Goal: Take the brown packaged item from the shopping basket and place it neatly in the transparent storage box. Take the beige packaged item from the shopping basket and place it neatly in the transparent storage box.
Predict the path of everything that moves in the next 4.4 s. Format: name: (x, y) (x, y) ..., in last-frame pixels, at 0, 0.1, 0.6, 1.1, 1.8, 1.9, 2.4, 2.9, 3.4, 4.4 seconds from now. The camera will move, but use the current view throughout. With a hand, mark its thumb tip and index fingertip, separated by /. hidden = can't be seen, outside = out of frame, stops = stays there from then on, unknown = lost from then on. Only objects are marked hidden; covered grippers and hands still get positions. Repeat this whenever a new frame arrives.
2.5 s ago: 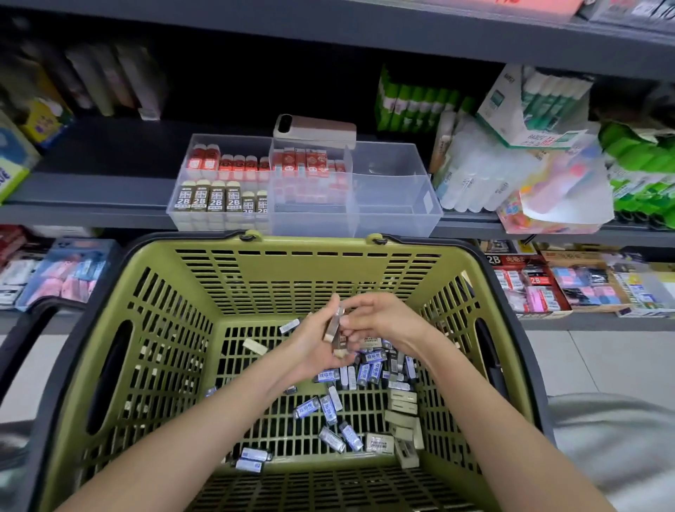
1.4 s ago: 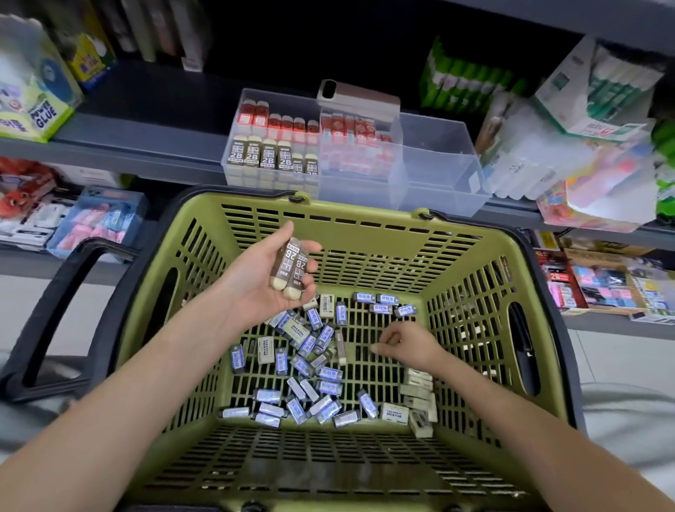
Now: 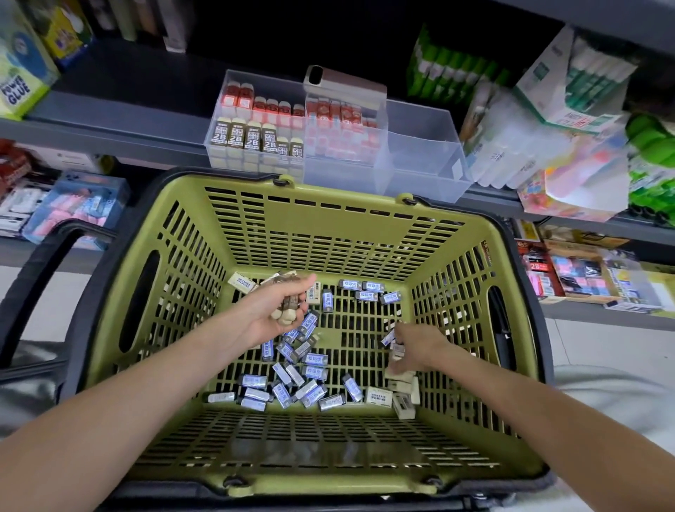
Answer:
bunch of brown 2B erasers: (287, 306) (288, 306) (290, 305) (266, 254) (317, 190) (316, 176) (304, 134) (328, 134) (336, 136) (336, 135)
bunch of beige erasers: (400, 369) (396, 369) (373, 344) (296, 226) (356, 163) (352, 144) (336, 98) (361, 103) (370, 116) (369, 106)
beige eraser: hidden hidden hidden hidden (415, 134) (429, 119) (393, 143) (400, 134) (410, 121) hidden
left hand: (319, 280)/(312, 287) (319, 282)/(311, 289) (324, 281)/(317, 288) (292, 208)/(310, 206) (363, 144)/(374, 167) (358, 129)/(369, 150) (340, 72)/(347, 99) (363, 85)/(373, 103) (378, 98)/(381, 105) (376, 83)/(382, 96)
right hand: (386, 372)/(394, 335) (385, 390)/(386, 348) (365, 360)/(357, 326) (281, 251)/(288, 193) (414, 116)/(415, 96) (431, 105)/(434, 99) (398, 129)/(394, 129) (404, 83)/(392, 89) (430, 85)/(433, 76) (376, 123)/(370, 101)

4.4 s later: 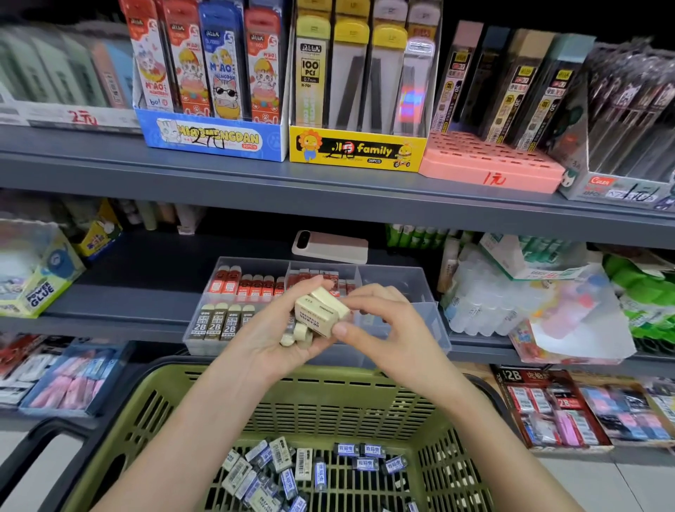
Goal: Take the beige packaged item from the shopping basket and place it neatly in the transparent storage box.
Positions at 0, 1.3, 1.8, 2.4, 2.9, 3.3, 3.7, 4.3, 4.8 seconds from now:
bunch of brown 2B erasers: (296, 334) (298, 338) (294, 322) (302, 325) (293, 350) (177, 332) (189, 315) (198, 316) (215, 326)
brown 2B eraser: hidden hidden hidden hidden (332, 338) (294, 303) (269, 311) (262, 321) hidden
beige eraser: hidden hidden (392, 274) (367, 287) (367, 287) hidden hidden hidden hidden
left hand: (330, 286)/(339, 291) (324, 281)/(334, 297) (323, 295)/(330, 292) (321, 319)/(329, 306) (328, 337)/(333, 335) (194, 312)/(197, 311) (191, 292)/(199, 292) (187, 287)/(203, 293) (224, 293)/(238, 289)
right hand: (331, 323)/(324, 304) (333, 310)/(330, 298) (400, 271)/(400, 262) (386, 276)/(373, 268) (334, 315)/(333, 338) (287, 311)/(295, 301) (256, 307)/(267, 290) (253, 307)/(257, 293) (258, 297)/(258, 292)

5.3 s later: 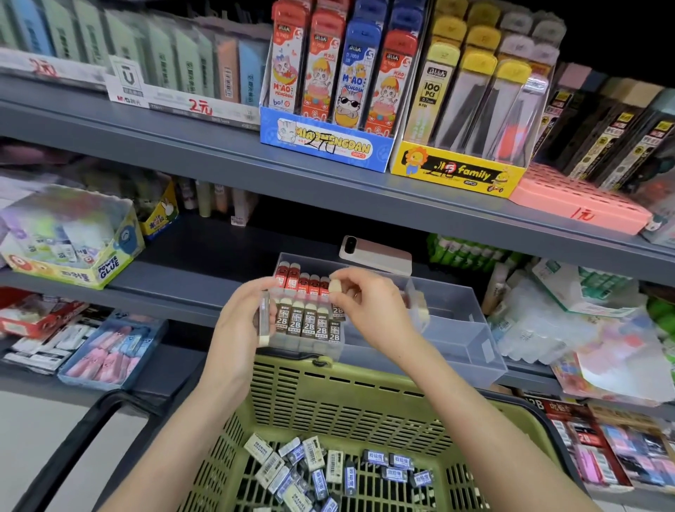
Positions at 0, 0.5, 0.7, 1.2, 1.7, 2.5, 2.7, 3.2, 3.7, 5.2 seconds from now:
bunch of brown 2B erasers: (264, 320) (280, 319) (283, 316) (278, 298) (272, 308) stops
brown 2B eraser: (336, 299) (335, 316) (335, 325) hidden hidden hidden hidden hidden hidden hidden
bunch of beige erasers: hidden hidden hidden hidden hidden hidden (296, 501) (289, 443) (309, 459) (183, 409)
beige eraser: hidden hidden hidden hidden hidden (336, 468) (335, 472) (356, 467) (362, 472) hidden
left hand: (259, 292)/(286, 282) (293, 297)/(285, 286) (294, 293)/(276, 289) (273, 310)/(264, 302) (274, 314)/(264, 304) (304, 451)/(314, 431) (290, 511)/(309, 477) (296, 439)/(290, 438) (318, 448)/(313, 439) (201, 387)/(202, 368)
right hand: (329, 293)/(328, 279) (326, 303)/(337, 299) (328, 306)/(338, 289) (293, 288)/(278, 277) (283, 293)/(275, 289) (338, 479)/(336, 443) (330, 480)/(323, 441) (346, 472)/(355, 442) (355, 476)/(365, 453) (249, 447)/(268, 436)

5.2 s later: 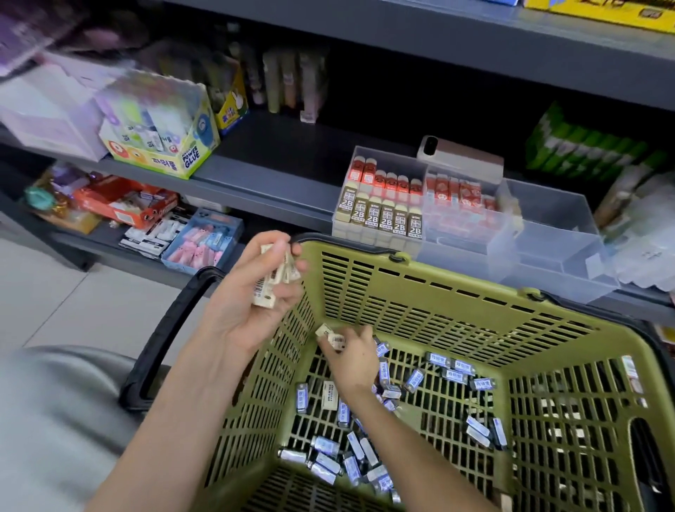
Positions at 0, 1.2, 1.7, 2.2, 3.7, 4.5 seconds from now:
bunch of beige erasers: (274, 274) (457, 297) (487, 248) (496, 239) (501, 229) (487, 223)
beige eraser: (331, 338) (611, 261) (536, 228) hidden hidden hidden
left hand: (292, 252)/(288, 243) (482, 267)/(479, 284) (508, 220)/(506, 233) (530, 205)/(505, 221) (476, 182)/(498, 203) (519, 227)/(484, 213)
right hand: (320, 334)/(336, 329) (578, 269)/(613, 249) (547, 212)/(535, 205) (562, 193)/(533, 209) (512, 231)/(531, 224) (549, 204)/(525, 196)

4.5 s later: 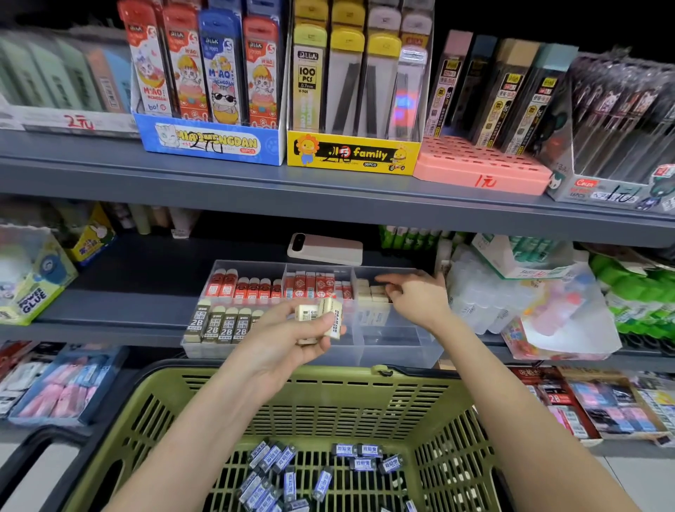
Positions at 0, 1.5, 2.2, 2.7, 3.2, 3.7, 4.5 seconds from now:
bunch of beige erasers: (320, 318) (335, 312) hidden hidden hidden hidden hidden
left hand: (335, 321)/(325, 305) (337, 302)/(346, 301) (334, 313)/(339, 320) (280, 361)/(287, 364) (196, 449)/(206, 440) (228, 494)/(223, 471) outside
right hand: (390, 279)/(375, 275) (355, 297)/(345, 282) (400, 292)/(394, 298) (376, 347)/(376, 334) outside outside/(224, 496) outside

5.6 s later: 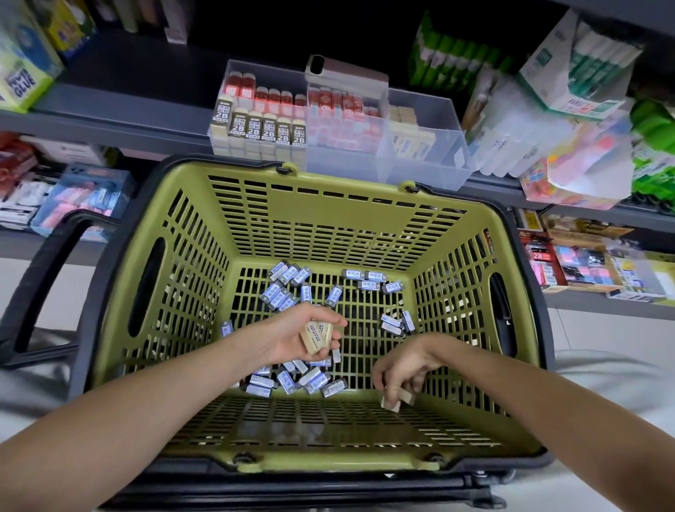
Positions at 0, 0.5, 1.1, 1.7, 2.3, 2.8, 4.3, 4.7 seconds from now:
beige eraser: (316, 337) (314, 342) (315, 338) (332, 231) (362, 156) (364, 142) (366, 139) (369, 153)
pair of beige erasers: (397, 399) (405, 394) (361, 323) (368, 192) (394, 108) (405, 100) (406, 97) (458, 90)
beige eraser: hidden hidden hidden hidden (443, 108) hidden (448, 81) hidden
left hand: (341, 326)/(347, 329) (341, 334)/(345, 330) (355, 308)/(348, 336) (387, 184)/(381, 213) (405, 111)/(402, 126) (418, 97)/(406, 108) (409, 91)/(404, 92) (401, 124)/(403, 113)
right hand: (387, 401)/(385, 393) (395, 393)/(398, 393) (367, 327)/(359, 311) (379, 168)/(366, 183) (450, 98)/(447, 100) (429, 103)/(427, 124) (433, 85)/(407, 109) (465, 87)/(459, 88)

